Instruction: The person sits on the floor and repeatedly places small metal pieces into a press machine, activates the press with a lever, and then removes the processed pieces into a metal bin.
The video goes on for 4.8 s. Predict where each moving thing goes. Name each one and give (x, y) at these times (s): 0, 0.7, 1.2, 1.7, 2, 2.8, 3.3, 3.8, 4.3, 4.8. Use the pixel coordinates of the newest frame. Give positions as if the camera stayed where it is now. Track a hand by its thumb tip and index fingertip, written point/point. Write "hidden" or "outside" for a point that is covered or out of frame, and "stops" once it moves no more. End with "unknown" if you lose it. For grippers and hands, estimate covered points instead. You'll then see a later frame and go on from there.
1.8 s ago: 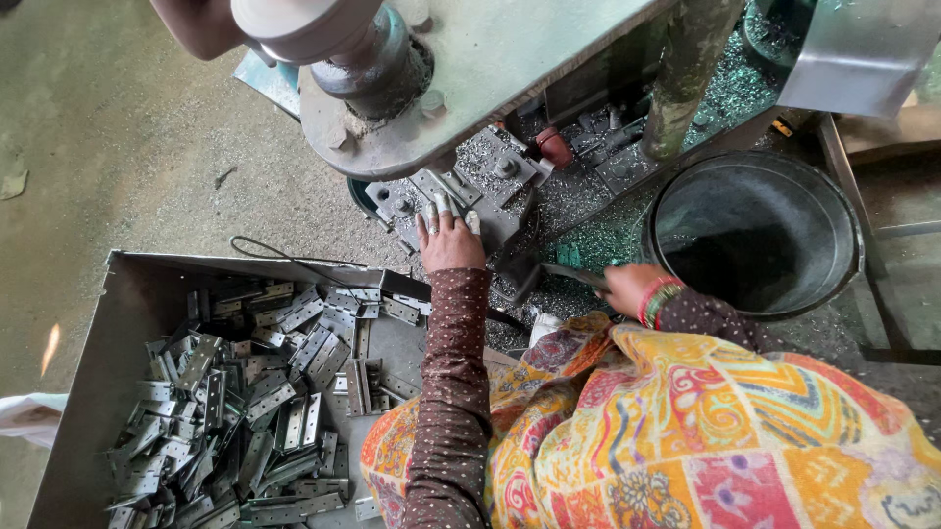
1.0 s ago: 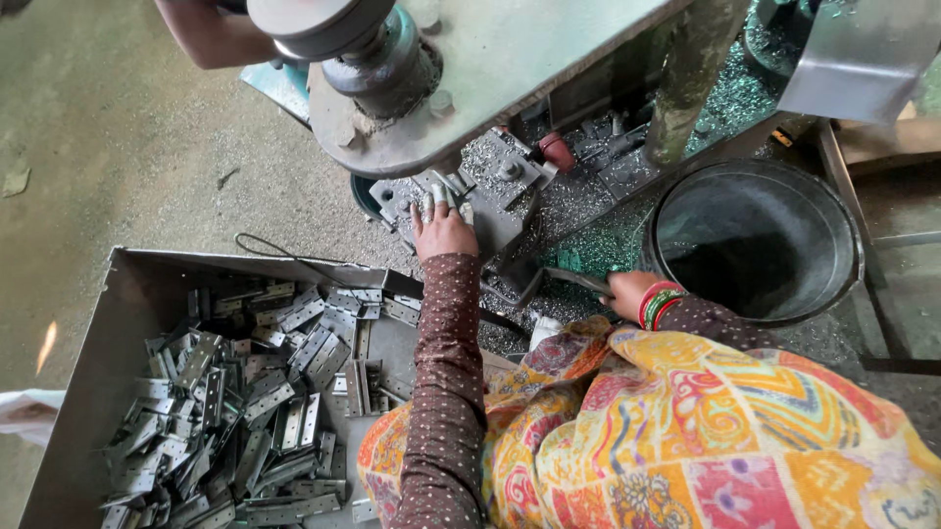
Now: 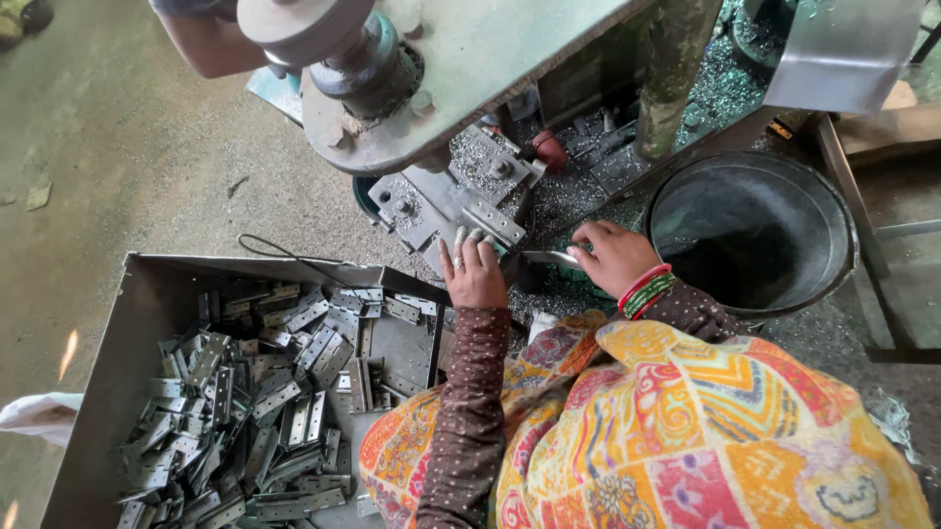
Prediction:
metal press lever: (550, 257) (557, 259) (561, 269) (555, 267) (567, 274) (567, 273) (571, 272) (558, 263) (556, 273) (557, 278)
steel hinge: (493, 222) (444, 228) (455, 209) (450, 213) (440, 202) (433, 197) (415, 201) stops
steel hinge: hidden hidden hidden hidden hidden hidden hidden (351, 379) (360, 364) (448, 250)
left hand: (490, 240)/(486, 241) (457, 263)/(425, 246) (481, 236)/(465, 229) (482, 241)/(472, 240) (473, 230)/(462, 222) (464, 224)/(457, 222) (458, 232)/(451, 218) (354, 372)/(341, 379) (364, 365)/(349, 374) (446, 274)/(444, 263)
right hand: (573, 250)/(581, 238) (570, 272)/(586, 258) (586, 295)/(603, 283) (585, 290)/(600, 276) (598, 293)/(608, 280) (596, 295)/(610, 287) (597, 293)/(610, 281) (588, 285)/(611, 269) (584, 293)/(603, 280) (581, 297)/(599, 282)

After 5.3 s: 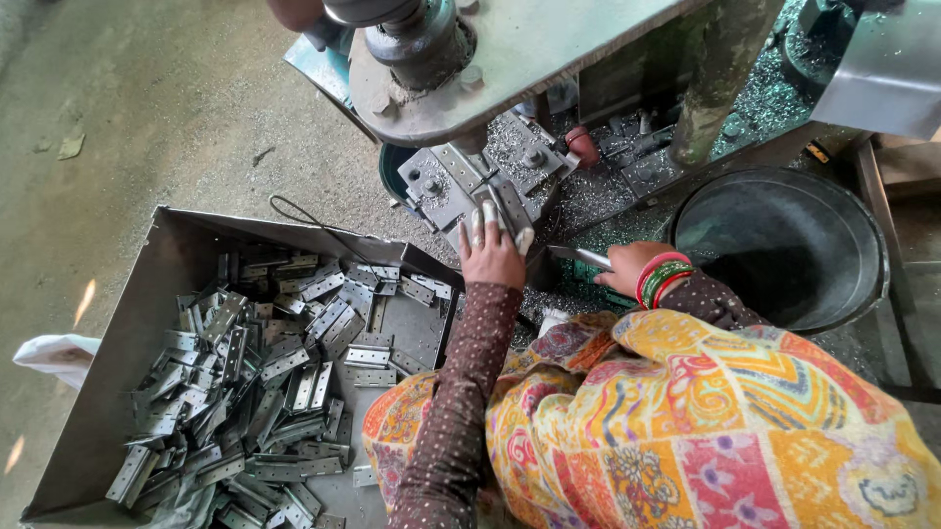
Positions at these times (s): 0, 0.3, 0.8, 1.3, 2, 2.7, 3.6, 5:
metal press lever: (578, 254) (581, 256) (588, 268) (589, 271) (583, 252) (580, 252) (584, 254) (589, 271)
steel hinge: (501, 209) (494, 191) (490, 193) (481, 183) (468, 165) (509, 199) (474, 208) (495, 192)
left hand: (517, 248)/(503, 234) (510, 213)/(498, 207) (509, 218)/(495, 205) (504, 211)/(494, 213) (488, 199)/(486, 203) (518, 231)/(512, 227) (492, 232)/(458, 225) (511, 216)/(497, 214)
right hand: (597, 279)/(619, 268) (605, 279)/(625, 267) (616, 293)/(629, 286) (613, 297)/(630, 290) (610, 277)/(630, 271) (598, 271)/(619, 259) (599, 274)/(619, 263) (616, 297)/(629, 289)

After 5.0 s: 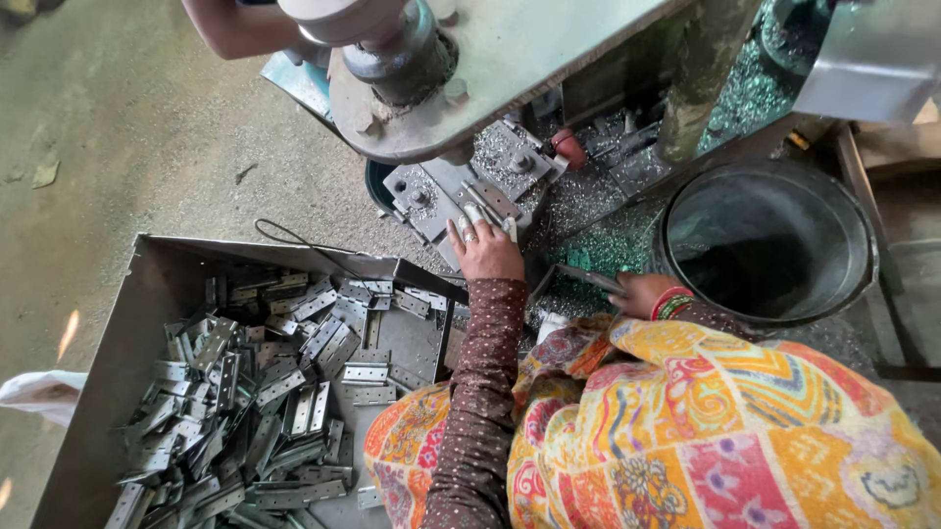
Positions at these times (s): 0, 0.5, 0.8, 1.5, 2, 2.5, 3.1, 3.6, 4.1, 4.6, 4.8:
metal press lever: (584, 275) (589, 266) (580, 265) (585, 267) (578, 261) (584, 260) (584, 249) (591, 248) (584, 265) stops
steel hinge: (484, 204) (473, 185) (478, 200) (467, 185) (452, 181) (449, 172) stops
steel hinge: (368, 367) (368, 367) (368, 367) (368, 367) (368, 367) (368, 367) (364, 349) (376, 343) (432, 279) (489, 232) (502, 219)
left hand: (502, 226)/(488, 225) (499, 219)/(489, 221) (506, 227)/(493, 231) (487, 210)/(481, 218) (483, 207)/(478, 211) (436, 252)/(425, 248) (384, 350)/(341, 345) (371, 336)/(354, 338) (413, 270)/(379, 243) (503, 268)/(477, 241) (521, 250)/(506, 238)
right hand: (612, 300)/(625, 290) (617, 290)/(635, 284) (611, 290)/(626, 282) (613, 292)/(629, 282) (610, 287)/(629, 276) (619, 288)/(640, 280) (619, 273)/(643, 261) (622, 273)/(644, 265) (612, 290)/(630, 282) (608, 290)/(624, 281) (605, 287)/(624, 275)

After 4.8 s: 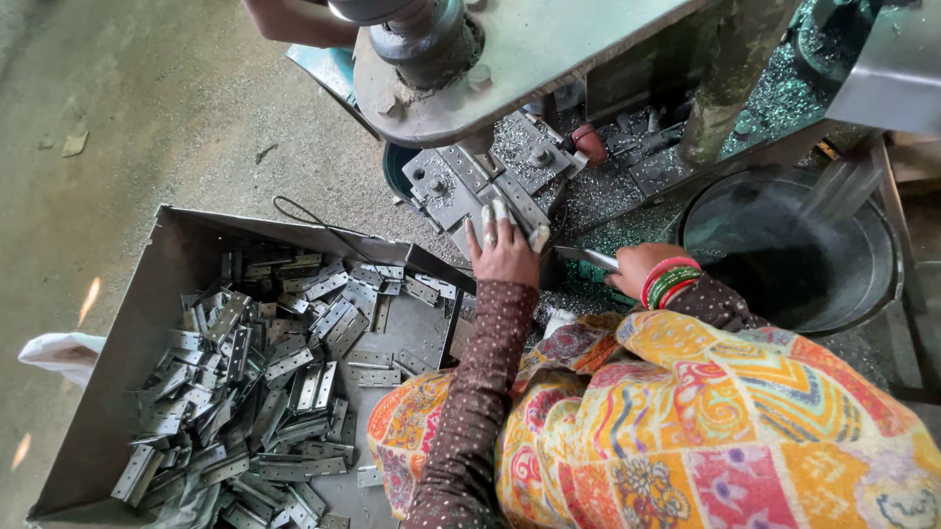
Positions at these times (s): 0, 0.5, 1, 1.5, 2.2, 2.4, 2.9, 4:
metal press lever: (584, 256) (598, 265) (599, 277) (596, 274) (596, 266) (586, 255) (582, 254) (593, 267)
steel hinge: (512, 206) (496, 184) (488, 188) (474, 173) (467, 159) (467, 168) (505, 199) (497, 189)
left hand: (528, 239)/(514, 226) (510, 220)/(498, 208) (507, 210)/(497, 201) (493, 201)/(485, 204) (487, 192)/(482, 195) (499, 198)/(493, 204) (498, 220)/(495, 214) (509, 219)/(495, 208)
right hand: (608, 281)/(627, 271) (627, 296)/(639, 287) (623, 296)/(640, 292) (617, 296)/(635, 290) (619, 296)/(635, 289) (609, 279)/(632, 270) (603, 276)/(623, 265) (618, 291)/(634, 282)

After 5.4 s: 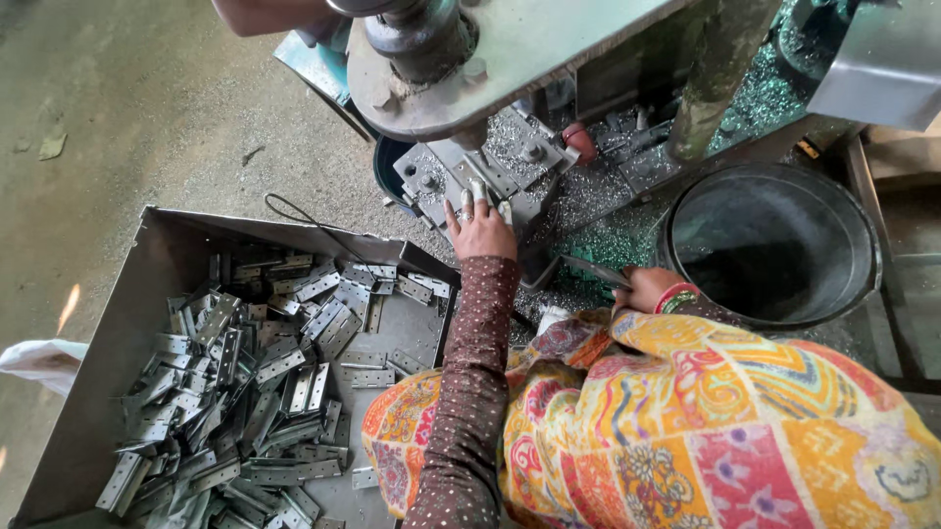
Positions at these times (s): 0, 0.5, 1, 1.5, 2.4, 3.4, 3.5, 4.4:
steel hinge: (484, 178) (470, 161) (456, 161) (469, 158) stops
steel hinge: (370, 378) (370, 378) (370, 378) (370, 378) (386, 347) (403, 274) (434, 236) (504, 180)
left hand: (505, 212)/(496, 213) (490, 202)/(487, 203) (491, 194)/(487, 195) (351, 329)/(320, 325) (366, 319)/(383, 330) (400, 283)/(360, 263) (422, 240)/(393, 216) (519, 220)/(507, 225)
right hand: (615, 292)/(628, 283) (616, 293)/(630, 283) (615, 292)/(628, 282) (618, 276)/(643, 267) (617, 274)/(643, 264) (612, 279)/(631, 271) (613, 279)/(631, 271) (617, 285)/(637, 279)

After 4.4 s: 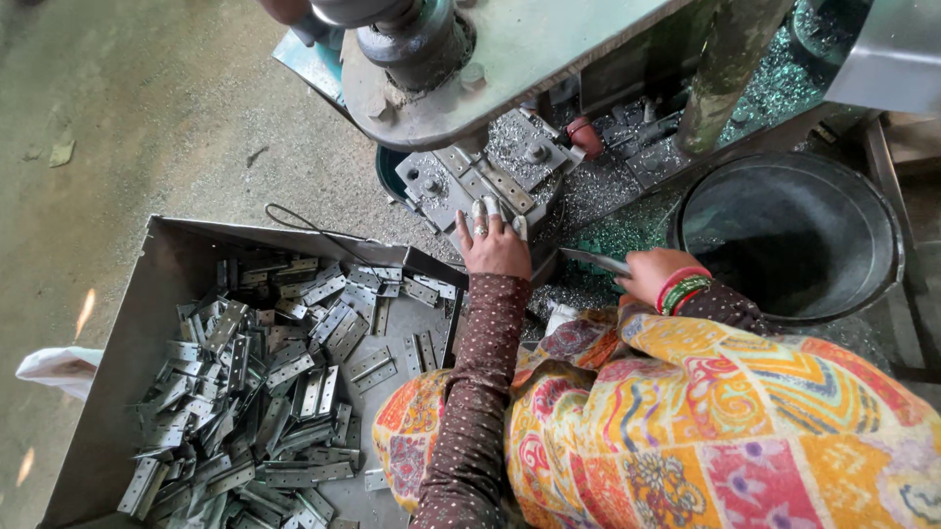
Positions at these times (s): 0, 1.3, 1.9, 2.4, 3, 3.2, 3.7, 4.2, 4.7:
metal press lever: (590, 259) (600, 275) (601, 266) (585, 252) (585, 254) (585, 251) (586, 261) (590, 263) (594, 275)
steel hinge: (497, 190) (472, 178) (466, 169) (549, 212) (492, 213) (495, 208) (497, 205) stops
left hand: (518, 223)/(507, 229) (500, 212)/(492, 214) (489, 197)/(481, 199) (534, 237)/(529, 231) (500, 238)/(489, 211) (483, 243)/(454, 220) (509, 229)/(497, 223) stops

